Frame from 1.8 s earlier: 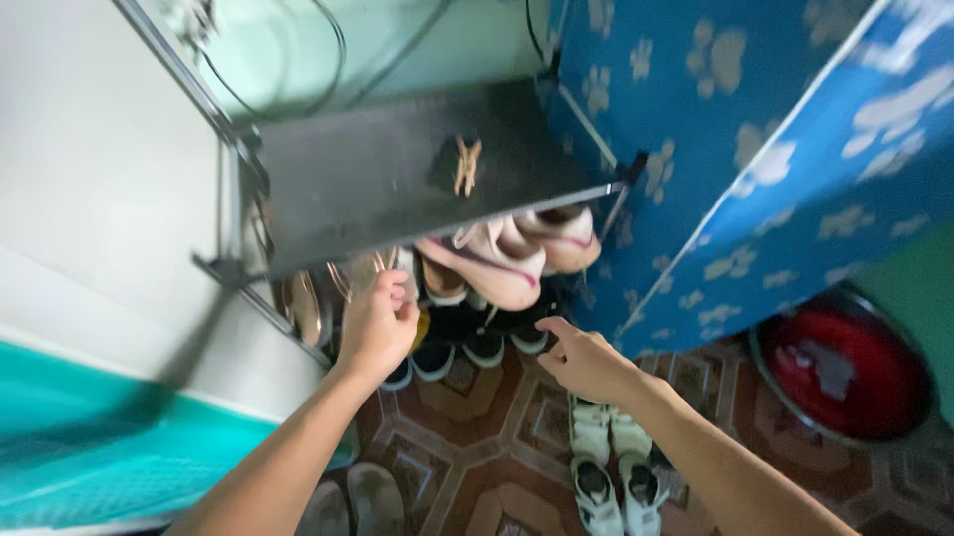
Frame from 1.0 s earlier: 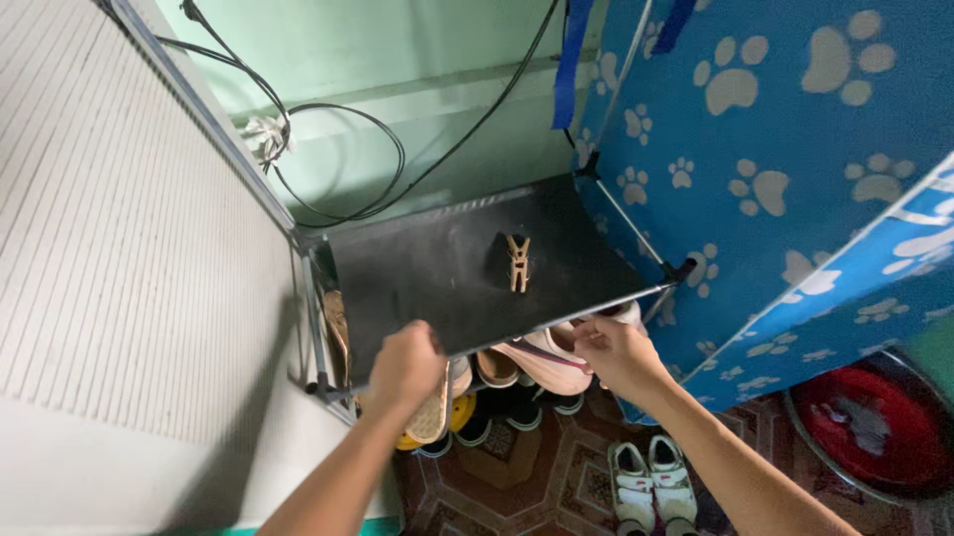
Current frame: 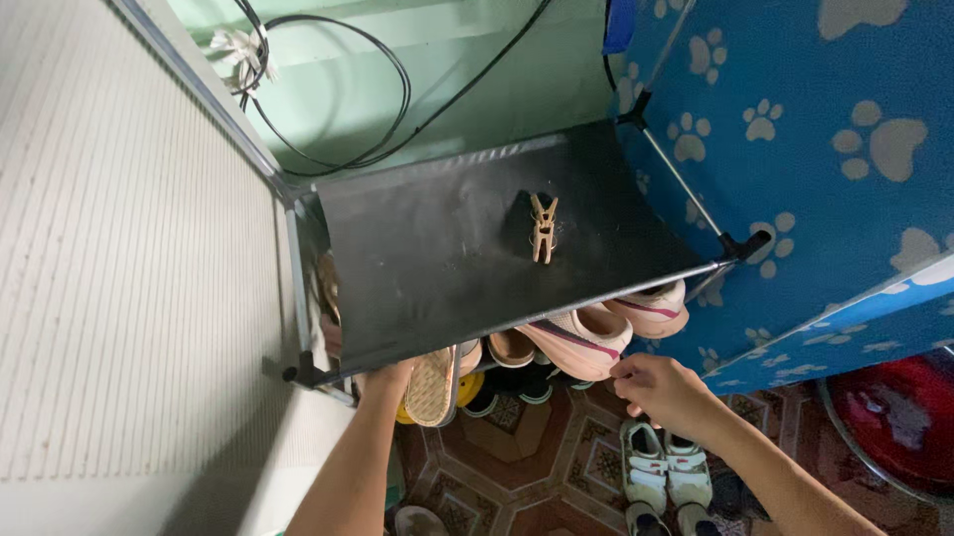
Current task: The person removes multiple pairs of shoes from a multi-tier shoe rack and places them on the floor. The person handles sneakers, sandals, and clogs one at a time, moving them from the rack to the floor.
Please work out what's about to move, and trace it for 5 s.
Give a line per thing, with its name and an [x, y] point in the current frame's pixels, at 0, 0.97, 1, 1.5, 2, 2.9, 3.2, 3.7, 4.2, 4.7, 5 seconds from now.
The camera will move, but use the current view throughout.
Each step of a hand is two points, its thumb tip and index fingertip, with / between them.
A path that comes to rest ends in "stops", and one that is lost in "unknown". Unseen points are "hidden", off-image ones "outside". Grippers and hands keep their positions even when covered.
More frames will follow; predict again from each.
gold flip-flop: [328, 310] [453, 443] [465, 444] [489, 416] [516, 421] [582, 465] [572, 446] [510, 456] [511, 459] [589, 436] [582, 418]
gold flip-flop: [431, 387] [529, 437] [543, 448] [592, 498] [614, 532] outside outside outside [497, 494] [501, 436] [501, 436]
left hand: [432, 341]/[403, 306] [494, 391]/[489, 409] [503, 393]/[501, 410] [568, 453]/[556, 464] [573, 499]/[580, 466] outside [568, 496]/[562, 521] [497, 529]/outside [446, 522]/[445, 532] [474, 488]/[465, 488] [482, 485]/[485, 450]
right hand: [618, 384]/[616, 379] [562, 428]/[553, 419] [560, 430]/[549, 419] [595, 452]/[609, 421] [622, 466]/[618, 408] [649, 526]/[612, 439] outside/[650, 471] outside outside [590, 486]/[599, 509] [582, 461]/[595, 483]

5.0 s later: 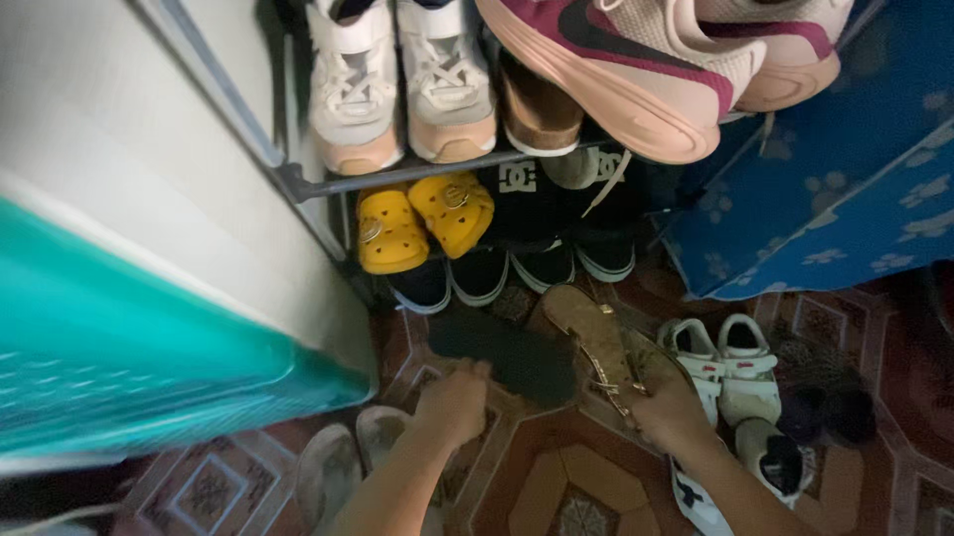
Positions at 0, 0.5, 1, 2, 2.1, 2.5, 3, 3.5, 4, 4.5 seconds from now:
gold flip-flop: [611, 354] [612, 359] [595, 399] [420, 462] [416, 462] [448, 447] [478, 468] [513, 457] [461, 487] [455, 490]
gold flip-flop: [502, 354] [508, 375] [477, 434] [364, 491] [366, 490] [378, 489] [437, 518] [544, 525] [511, 514] [498, 513]
pair of brown strap sandals: [355, 465] [355, 465] [355, 465] [355, 465] [355, 465] [355, 465] [355, 465] [355, 465] [342, 498] [299, 512]
left hand: [470, 413]/[478, 369] [509, 389]/[528, 341] [479, 472]/[496, 427] [339, 504]/[343, 502] [341, 505]/[344, 504] [392, 505]/[397, 498] outside/[451, 513] [404, 509]/[405, 469] [345, 498]/[345, 485] [308, 466]/[305, 433]
right hand: [618, 389]/[637, 422] [630, 379]/[643, 373] [613, 416]/[626, 417] [457, 484]/[452, 493] [453, 491]/[447, 500] [483, 461]/[482, 470] [482, 490]/[499, 476] [560, 474]/[546, 435] [524, 488]/[506, 475] [516, 494]/[495, 474]

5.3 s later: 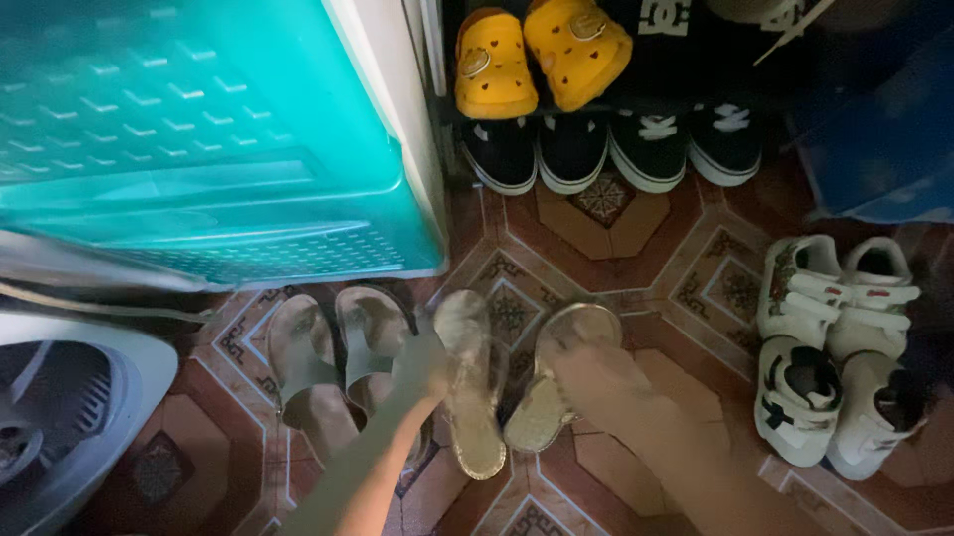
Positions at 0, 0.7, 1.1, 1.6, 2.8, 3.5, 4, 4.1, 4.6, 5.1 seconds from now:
gold flip-flop: [560, 375] [565, 365] [555, 354] stops
left hand: [461, 351]/[413, 312] [536, 364]/[531, 356] [493, 344]/[468, 317] [509, 272]/[496, 248] outside outside outside outside outside outside
right hand: [573, 377]/[556, 352] [577, 371]/[554, 332] [627, 380]/[603, 335] [819, 365]/[789, 306] outside outside outside outside outside outside

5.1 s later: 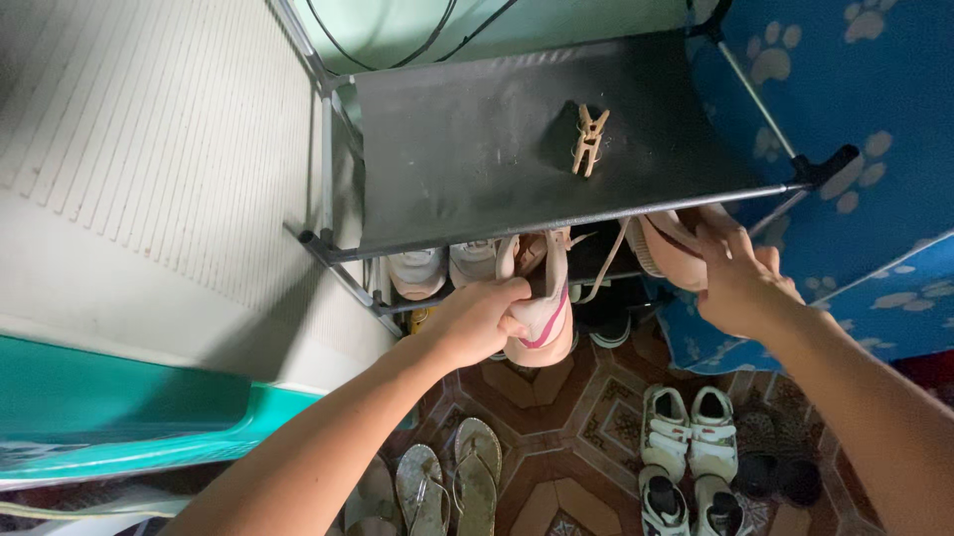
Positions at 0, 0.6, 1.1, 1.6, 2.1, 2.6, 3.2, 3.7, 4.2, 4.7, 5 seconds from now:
pink Nike sneaker: [534, 295] [536, 295] [538, 291] [534, 287] [532, 290] [607, 305] [630, 388] [626, 429] [615, 453] [591, 442] [585, 457]
pink Nike sneaker: [680, 250] [688, 261] [621, 306] [613, 299] [629, 285] [592, 427] [547, 499] [555, 455] [560, 448] [541, 444] [541, 444]
left hand: [523, 326]/[524, 298] [533, 324]/[527, 293] [550, 332]/[537, 304] [575, 301]/[551, 296] [577, 271]/[566, 277] [563, 337]/[551, 329] [542, 380]/[551, 379] [553, 363]/[554, 335] [512, 363]/[504, 349] [513, 351]/[506, 346] [526, 311]/[518, 307]
right hand: [705, 303]/[700, 232] [710, 307]/[716, 272] [601, 357]/[609, 333] [582, 360]/[583, 333] [583, 362]/[589, 343] [593, 358]/[595, 288] [561, 423]/[592, 368] [588, 388]/[598, 379] [584, 433]/[601, 442] [595, 421]/[597, 421] [617, 349]/[614, 342]

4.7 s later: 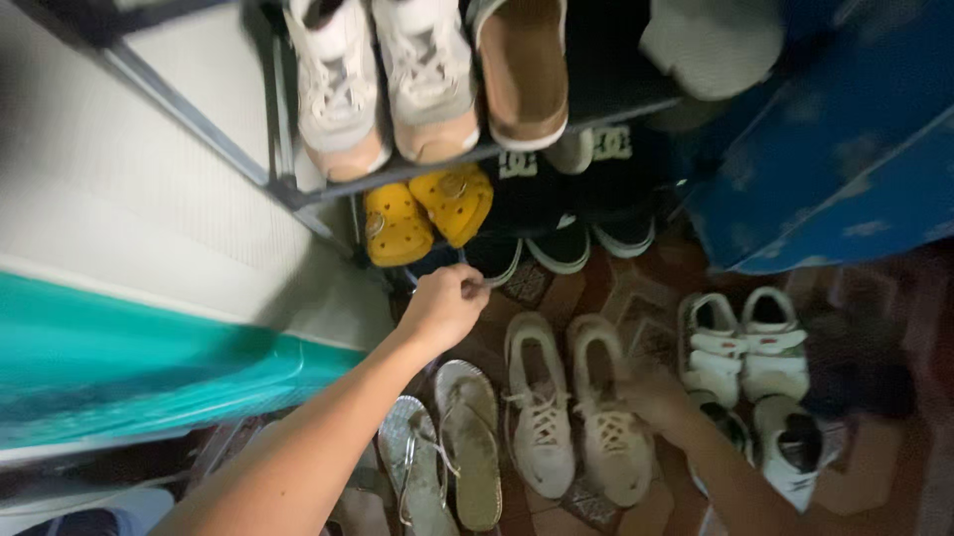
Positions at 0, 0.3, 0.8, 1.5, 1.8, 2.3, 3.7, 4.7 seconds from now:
pink Nike sneaker: [608, 409] [597, 437] stops
white and peach child's sneaker: [428, 77] [428, 77] [428, 77] [413, 111] [403, 101] [445, 26] [468, 91] [463, 118]
white and peach child's sneaker: [340, 89] [340, 89] [340, 89] [340, 89] [340, 89] [340, 89] [328, 151] [329, 112]
left hand: [487, 289]/[479, 285] [495, 220]/[486, 219] [438, 194]/[430, 210] [415, 161]/[412, 189] [418, 153]/[422, 180] [488, 182]/[506, 224] [332, 159]/[347, 203] [363, 146]/[379, 163]
right hand: [611, 381]/[615, 381] [640, 266]/[633, 261] [656, 183]/[651, 184] [617, 222]/[608, 228] [607, 209]/[593, 223] [514, 178]/[511, 222] [540, 190]/[538, 217] [527, 201]/[524, 223]

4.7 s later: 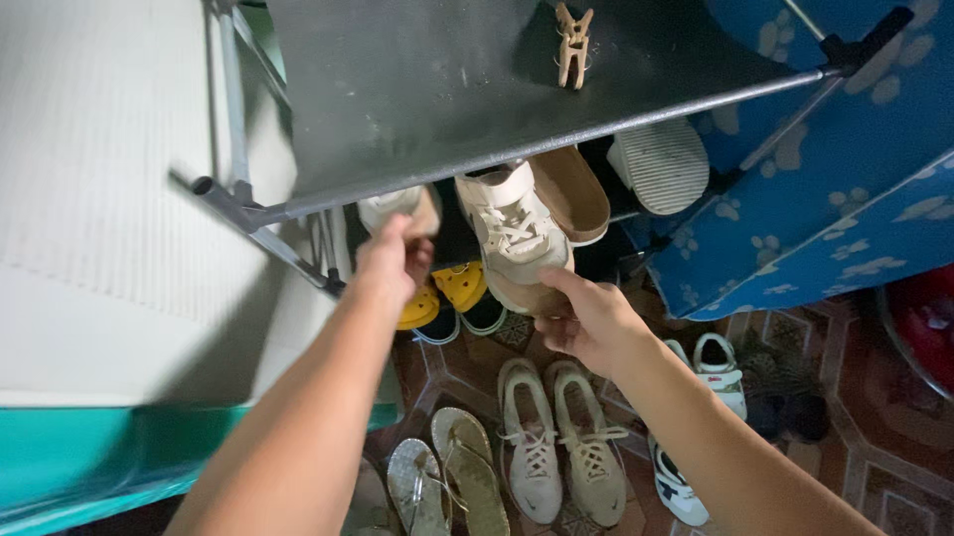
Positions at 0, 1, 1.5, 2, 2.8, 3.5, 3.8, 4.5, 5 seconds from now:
white and peach child's sneaker: [517, 238] [564, 401] [494, 434] [479, 423] [493, 451] stops
white and peach child's sneaker: [400, 213] [445, 479] [388, 491] [411, 468] [449, 498] stops
white slide with cork footbed: [571, 195] [571, 195] [571, 195] [571, 195] [571, 195] [577, 177] [573, 184] [561, 201] [565, 176]
white slide with cork footbed: [659, 167] [659, 167] [659, 167] [659, 167] [659, 167] [659, 167] [659, 167] [719, 125] [781, 131]
left hand: [403, 216]/[413, 227] [495, 477]/[502, 483] [413, 447]/[429, 459] [424, 467]/[430, 470] [477, 267]/[483, 272] [564, 213]/[553, 233] [565, 209]/[557, 229] [558, 253]/[556, 265] [605, 227]/[532, 181]
right hand: [548, 275]/[544, 289] [620, 441]/[628, 467] [526, 450]/[528, 468] [506, 456]/[501, 461] [633, 326]/[617, 326] [774, 242]/[753, 253] [748, 219]/[731, 230] [730, 143]/[717, 157] [888, 126]/[894, 139]

